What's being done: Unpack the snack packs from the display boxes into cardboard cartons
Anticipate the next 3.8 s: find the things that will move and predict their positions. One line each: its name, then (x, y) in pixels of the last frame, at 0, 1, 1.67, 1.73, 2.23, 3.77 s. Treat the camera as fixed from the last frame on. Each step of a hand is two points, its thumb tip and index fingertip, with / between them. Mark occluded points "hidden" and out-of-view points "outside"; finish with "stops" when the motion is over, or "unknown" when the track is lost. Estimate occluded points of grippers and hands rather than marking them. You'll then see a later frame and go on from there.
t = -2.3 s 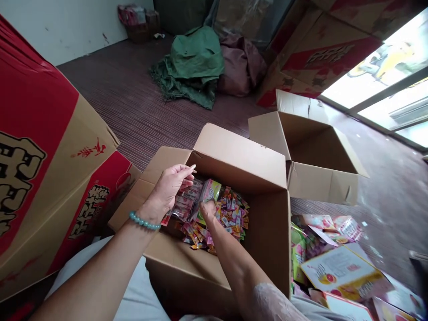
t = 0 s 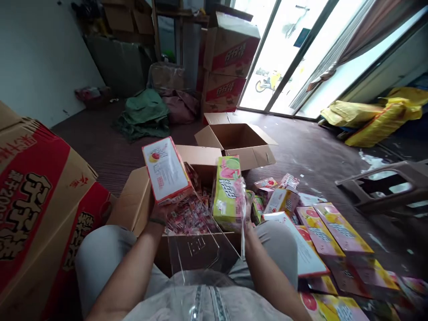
red and white display box: hidden (147, 189) (161, 193) (161, 194) (161, 186) (134, 135)
green display box: hidden (196, 196) (192, 197) (192, 197) (204, 195) (184, 155)

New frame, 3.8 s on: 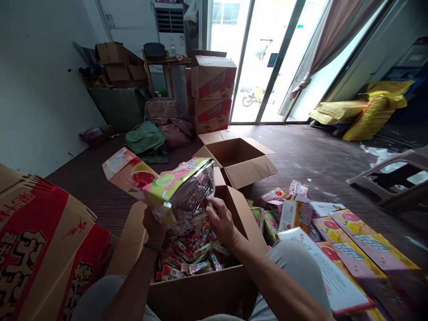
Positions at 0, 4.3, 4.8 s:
left hand: (162, 211)/(159, 211) (291, 263)/(277, 251) (254, 260)/(245, 254)

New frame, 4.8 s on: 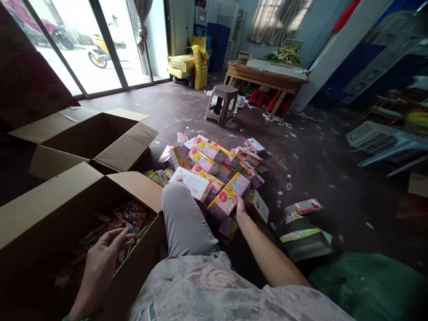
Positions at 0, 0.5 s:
pink and yellow display box: (229, 195) (98, 227)
left hand: (129, 228)/(126, 229) (106, 236)/(118, 212)
right hand: (232, 190)/(227, 191) (124, 223)/(127, 191)

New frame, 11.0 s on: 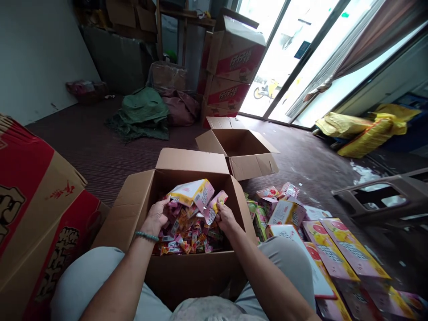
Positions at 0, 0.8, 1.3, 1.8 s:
pink and yellow display box: (192, 194) (186, 199) (175, 192) (200, 179)
left hand: (173, 196)/(171, 195) (188, 209)/(185, 211) (172, 190)/(174, 191) (170, 190)/(170, 184)
right hand: (217, 196)/(219, 206) (185, 202)/(188, 214) (218, 205)/(214, 211) (218, 197)/(224, 181)

